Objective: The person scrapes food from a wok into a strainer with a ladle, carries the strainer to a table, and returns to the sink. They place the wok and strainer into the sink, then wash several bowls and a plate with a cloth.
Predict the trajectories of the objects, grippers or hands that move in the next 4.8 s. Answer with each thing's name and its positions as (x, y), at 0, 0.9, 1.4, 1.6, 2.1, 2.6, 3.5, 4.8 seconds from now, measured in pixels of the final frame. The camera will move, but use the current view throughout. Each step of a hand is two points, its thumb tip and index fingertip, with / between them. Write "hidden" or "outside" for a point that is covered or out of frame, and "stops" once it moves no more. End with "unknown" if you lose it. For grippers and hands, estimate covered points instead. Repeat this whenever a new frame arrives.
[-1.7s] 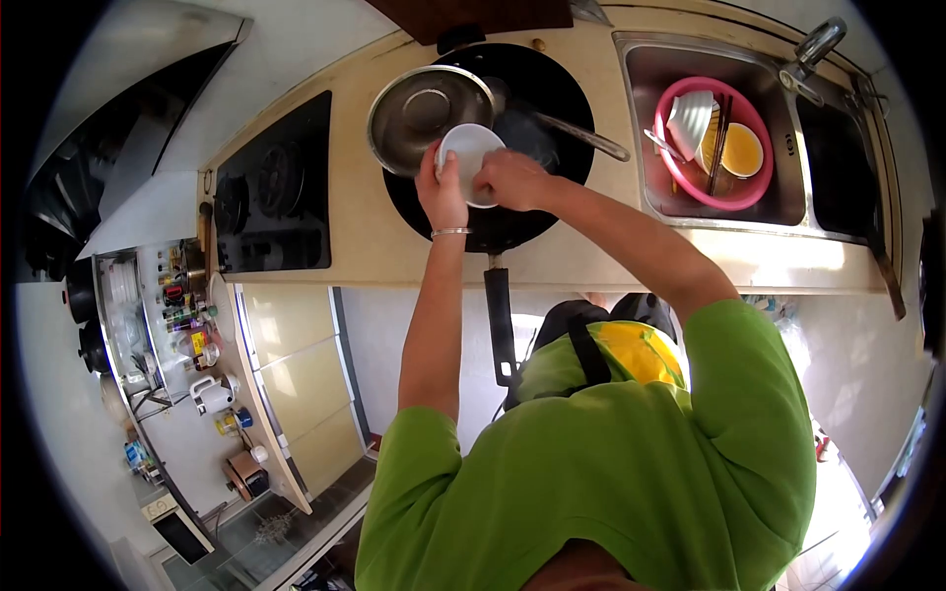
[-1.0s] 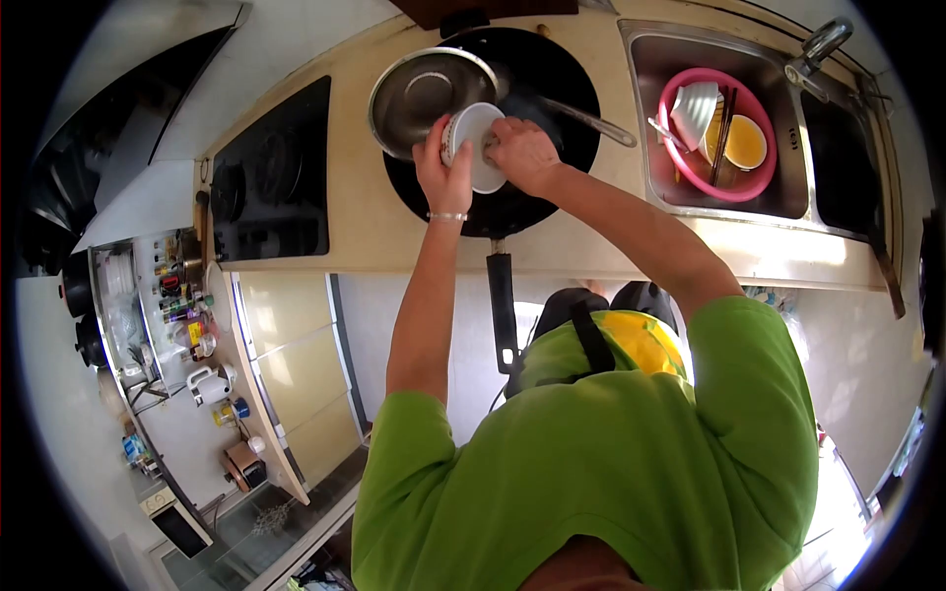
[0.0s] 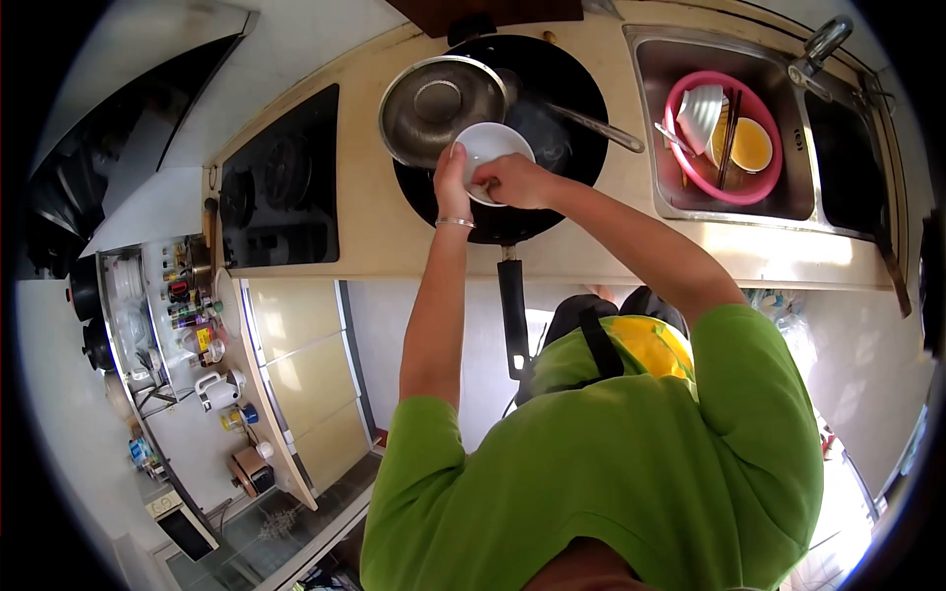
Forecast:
white patterned bowl: (494, 161) (486, 151) (474, 165) (448, 166) (440, 143) (484, 132) (467, 114) (480, 148)
small grey dishcloth: (483, 186) (483, 135) (492, 195) (512, 154) (510, 164) (465, 123) (505, 146) (446, 109)
left hand: (456, 145)/(465, 138) (473, 147)/(454, 133) (464, 169)/(445, 140) (437, 179)/(416, 147) (434, 163)/(428, 147) (498, 143)/(511, 131) (435, 125)/(423, 119) (447, 143)/(450, 111)
right hand: (494, 188)/(474, 178) (488, 148)/(484, 138) (503, 191)/(487, 190) (522, 155)/(522, 151) (521, 156)/(512, 155) (469, 120)/(451, 105) (514, 115)/(495, 110) (451, 119)/(457, 102)

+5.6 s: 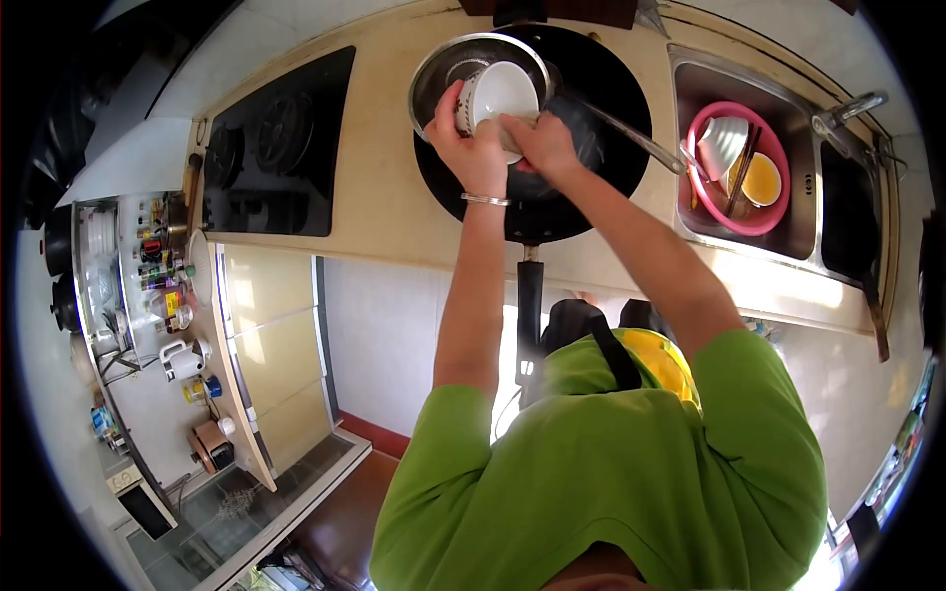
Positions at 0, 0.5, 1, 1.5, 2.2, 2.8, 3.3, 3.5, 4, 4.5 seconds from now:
white patterned bowl: (498, 106) (499, 122) (501, 121) (523, 144) (512, 132) (502, 115) (505, 121) (510, 120) (524, 131) (525, 130)
small grey dishcloth: (511, 142) (523, 114) (510, 95) (494, 106) (520, 131) (482, 125) (508, 157) (511, 162) (514, 114) (514, 115)
left hand: (481, 122)/(454, 86) (468, 120)/(471, 82) (469, 106)/(482, 86) (493, 125)/(507, 106) (479, 126)/(489, 103) (469, 101)/(483, 98) (473, 106)/(468, 91) (492, 111)/(469, 92) (504, 117)/(496, 108) (516, 124)/(492, 111)
right hand: (507, 113)/(523, 127) (499, 110)/(479, 58) (525, 118)/(476, 49) (509, 118)/(450, 96) (531, 128)/(469, 78) (490, 129)/(487, 106) (521, 162)/(523, 157) (514, 164)/(516, 162) (522, 115)/(529, 106) (530, 143)/(536, 132)

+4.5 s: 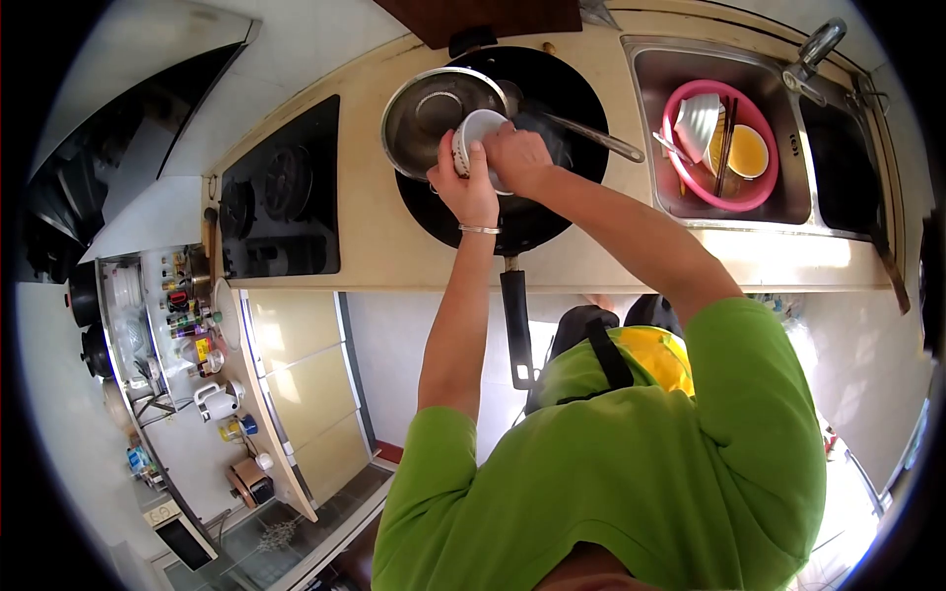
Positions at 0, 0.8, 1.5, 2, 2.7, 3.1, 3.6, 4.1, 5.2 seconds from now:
white patterned bowl: (485, 149) (483, 150) (476, 159) (480, 163) (477, 155) (472, 144) (488, 170) (469, 138) (504, 155)
small grey dishcloth: (477, 137) (477, 140) (494, 165) (483, 130) (494, 142) (492, 166) (477, 136) (486, 164) (479, 117)
left hand: (474, 145)/(454, 138) (463, 144)/(455, 134) (467, 168)/(450, 131) (453, 167)/(452, 127) (459, 167)/(440, 130) (466, 166)/(427, 146) (461, 162)/(461, 135) (453, 155)/(427, 129) (493, 168)/(508, 159)
right hand: (496, 159)/(500, 148) (484, 143)/(484, 133) (510, 177)/(495, 173) (487, 141)/(477, 116) (483, 133)/(499, 141) (492, 146)/(495, 165) (476, 142)/(478, 127) (482, 146)/(481, 161) (466, 77)/(471, 97)

